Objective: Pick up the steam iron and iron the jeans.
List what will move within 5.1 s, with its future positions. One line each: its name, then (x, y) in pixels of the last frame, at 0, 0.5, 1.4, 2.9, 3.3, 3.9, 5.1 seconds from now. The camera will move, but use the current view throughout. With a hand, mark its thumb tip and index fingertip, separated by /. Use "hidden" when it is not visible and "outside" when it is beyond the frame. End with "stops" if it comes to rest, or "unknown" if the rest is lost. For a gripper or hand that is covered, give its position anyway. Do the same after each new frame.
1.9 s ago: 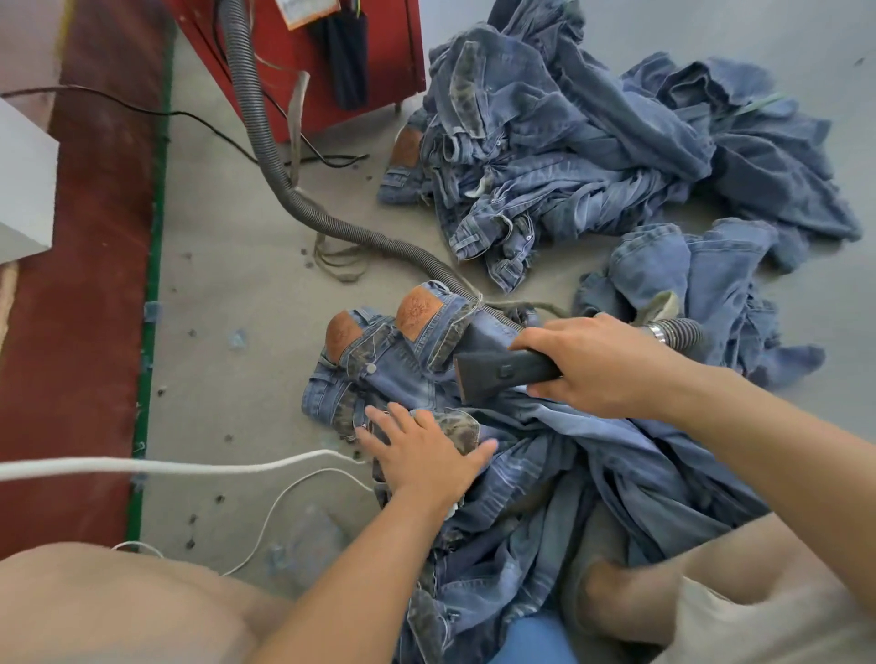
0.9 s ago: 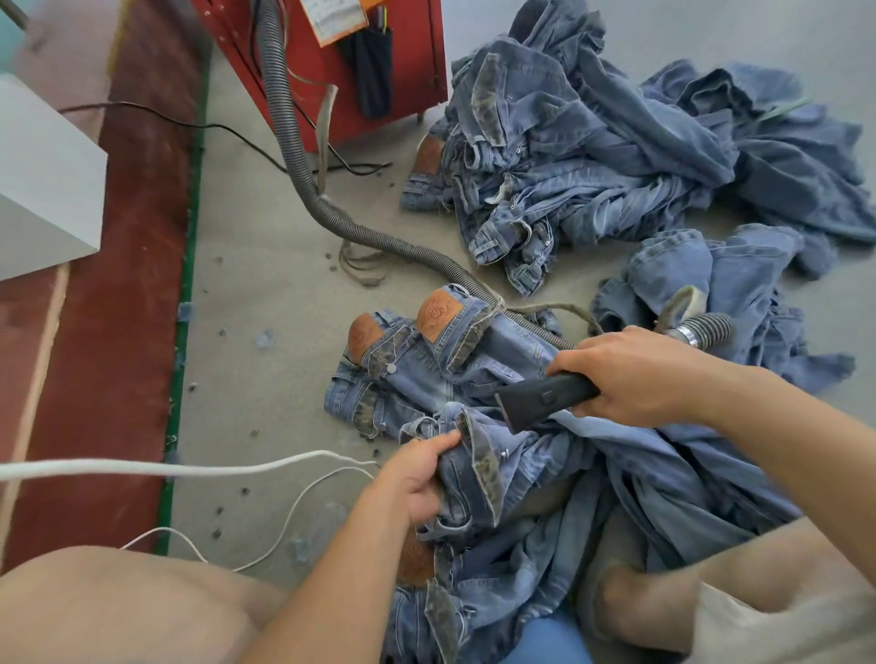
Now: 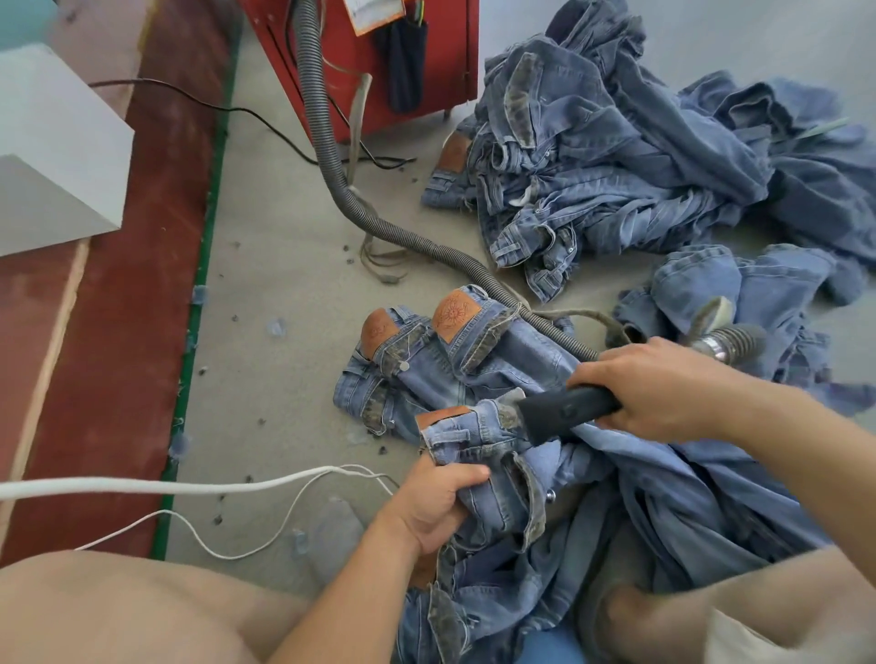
black handheld iron tool with hose: (568, 408) (550, 412) (586, 376) (539, 422) (531, 442) (566, 364) (529, 428)
blue jeans with brown leather patch: (506, 472) (508, 479) (522, 506) (519, 503) (509, 502) (525, 503) (526, 499)
left hand: (498, 474)/(503, 441) (496, 486)/(504, 445) (492, 435)/(526, 472) (485, 477)/(514, 451) (435, 412)/(471, 412) (521, 441)/(486, 432) (478, 472)/(503, 447)
right hand: (589, 415)/(565, 394) (568, 428)/(550, 399) (613, 393)/(584, 370) (562, 433)/(534, 403) (560, 441)/(528, 420) (590, 379)/(564, 354) (555, 434)/(530, 408)

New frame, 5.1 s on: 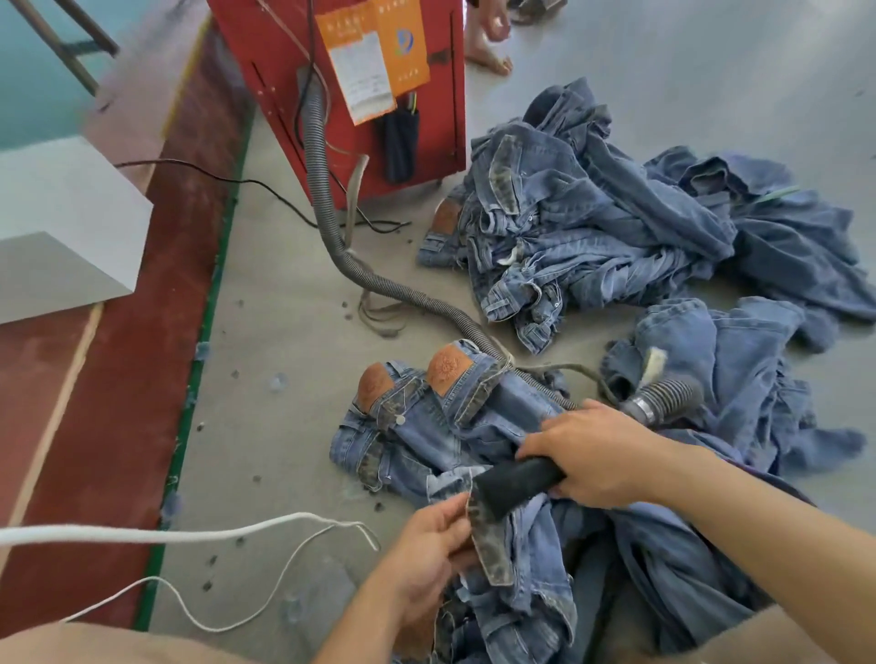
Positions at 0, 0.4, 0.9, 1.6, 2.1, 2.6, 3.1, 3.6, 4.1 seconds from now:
black handheld iron tool with hose: (520, 481) (567, 411) (537, 404) (604, 377) (521, 363) (541, 364) (553, 347) (568, 387) (544, 416)
blue jeans with brown leather patch: (520, 555) (518, 577) (523, 557) (534, 483) (524, 478) (527, 482) (529, 480) (526, 491) (533, 499)
left hand: (472, 527)/(496, 500) (439, 544)/(450, 563) (463, 479)/(480, 498) (440, 393)/(475, 393) (470, 444)/(484, 420) (468, 431)/(488, 409) (480, 434)/(503, 408) (477, 490)/(494, 494) (471, 505)/(487, 500)
right hand: (545, 486)/(520, 461) (591, 425)/(567, 403) (536, 430)/(562, 399) (608, 410)/(626, 383) (515, 392)/(542, 370) (532, 386)/(568, 375) (542, 369)/(574, 367) (566, 416)/(581, 399) (537, 444)/(561, 421)

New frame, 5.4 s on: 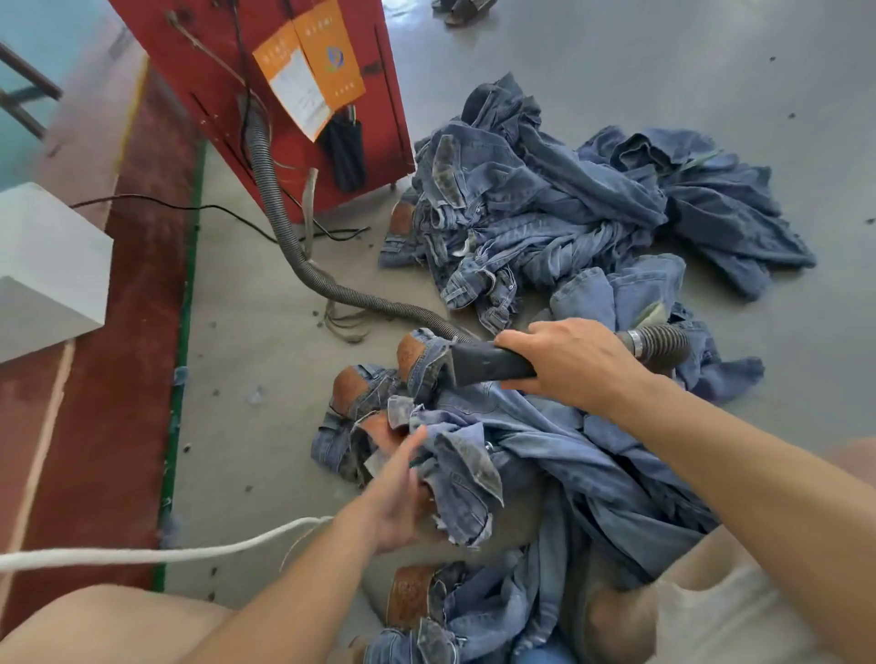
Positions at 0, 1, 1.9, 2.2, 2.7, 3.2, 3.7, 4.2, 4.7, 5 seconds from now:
black handheld iron tool with hose: (493, 361) (498, 357) (525, 268) (518, 350) (509, 367) (488, 406) (468, 372) (456, 353) (476, 348) (450, 377)
blue jeans with brown leather patch: (465, 463) (447, 419) (445, 464) (433, 468) (418, 480) (425, 484) (438, 477) (450, 476) (454, 472) (458, 473)
left hand: (429, 423)/(468, 462) (419, 486)/(393, 443) (360, 398)/(363, 397) (356, 444)/(361, 444) (319, 457)/(346, 456) (354, 446)/(363, 439) (376, 460)/(398, 438) (390, 474)/(416, 456) (393, 483)/(421, 460) (404, 482)/(428, 469)
right hand: (495, 378)/(500, 341) (499, 368)/(508, 339) (561, 307)/(570, 269) (540, 364)/(541, 335) (535, 384)/(540, 357) (507, 421)/(529, 387) (486, 400)/(515, 373) (478, 384)/(496, 371) (498, 376)/(508, 368) (473, 399)/(485, 381)

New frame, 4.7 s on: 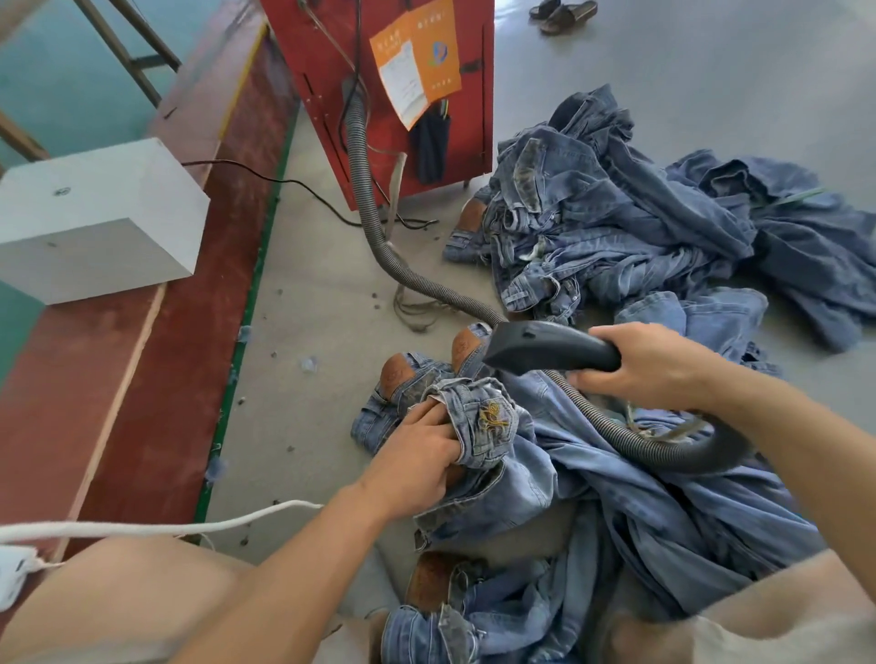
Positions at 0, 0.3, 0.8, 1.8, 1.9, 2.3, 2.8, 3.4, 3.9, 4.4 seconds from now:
black handheld iron tool with hose: (550, 348) (522, 371) (566, 265) (579, 261) (578, 249) (523, 152) (523, 247) (567, 282) (587, 293) (609, 335)
blue jeans with brown leather patch: (500, 468) (503, 470) (482, 478) (529, 471) (525, 455) (615, 455) (742, 456) (709, 482) stops
blue jeans with brown leather patch: (534, 394) (534, 394) (534, 394) (534, 394) (534, 394) (534, 394) (534, 394) (554, 374) (538, 411) (547, 470)
left hand: (442, 466)/(471, 450) (453, 467)/(476, 460) (434, 465)/(394, 444) (464, 480)/(478, 461) (481, 454)/(488, 442) unknown
right hand: (569, 379)/(580, 373) (544, 396)/(556, 381) (588, 292)/(607, 271) (593, 292)/(618, 277) (594, 278)/(618, 263) (549, 175)/(562, 151) (545, 268)/(565, 248) (577, 303)/(605, 288) (598, 318)/(629, 304) (625, 370)/(652, 357)

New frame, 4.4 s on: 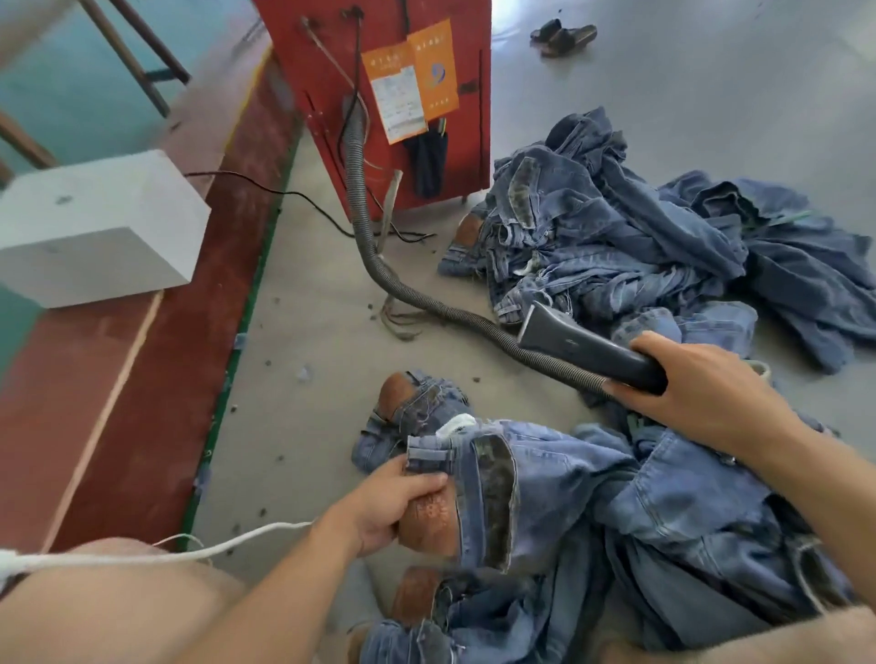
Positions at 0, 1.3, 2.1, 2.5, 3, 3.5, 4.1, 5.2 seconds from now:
black handheld iron tool with hose: (591, 352) (559, 382) (540, 396) (538, 405) (517, 417) (549, 376) (550, 382) (530, 361)
blue jeans with brown leather patch: (527, 486) (502, 456) (509, 449) (506, 448) (508, 456) (511, 444) (516, 429) (532, 422)
left hand: (447, 489)/(451, 473) (430, 431)/(439, 424) (459, 389)/(474, 387) (458, 379)/(475, 378) (457, 378)/(475, 380) (456, 573)/(432, 559) (438, 395)/(458, 387) (542, 473)/(564, 475)
right hand: (606, 387)/(634, 375) (581, 414)/(574, 379) (560, 413)/(552, 387) (558, 421)/(555, 398) (544, 429)/(538, 406) (564, 397)/(561, 370) (575, 399)/(556, 372) (568, 389)/(576, 373)

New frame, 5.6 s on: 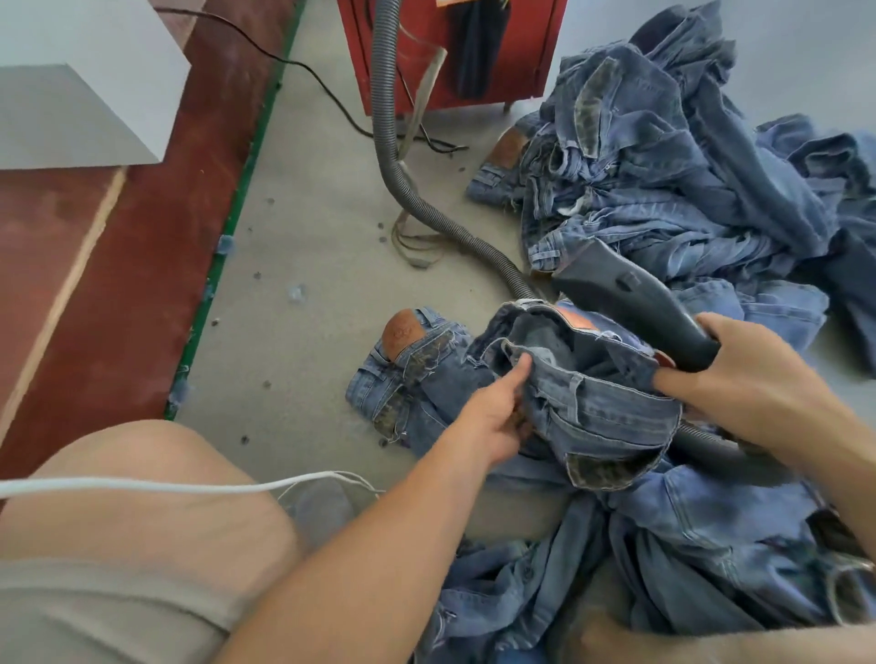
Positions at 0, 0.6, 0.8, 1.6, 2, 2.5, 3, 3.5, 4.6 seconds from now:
black handheld iron tool with hose: (637, 301) (707, 271) (641, 286) (638, 339) (649, 348) (622, 354) (692, 333) (755, 305) (634, 411)
blue jeans with brown leather patch: (589, 397) (610, 387) (596, 401) (584, 418) (587, 423) (565, 422) (541, 427) (539, 432) (559, 459)
left hand: (534, 350)/(546, 374) (526, 395)/(481, 366) (573, 358)/(587, 355) (538, 375)/(565, 340) (538, 377)/(553, 352) (459, 305)/(544, 336) (446, 335)/(501, 347) (470, 360)/(482, 370) (538, 381)/(542, 408)
right hand: (648, 377)/(681, 368) (699, 347)/(725, 339) (649, 370)/(669, 352) (658, 403)/(666, 354) (669, 404)/(677, 370) (640, 417)/(648, 370) (717, 400)/(703, 340) (795, 371)/(771, 297) (682, 407)/(646, 373)

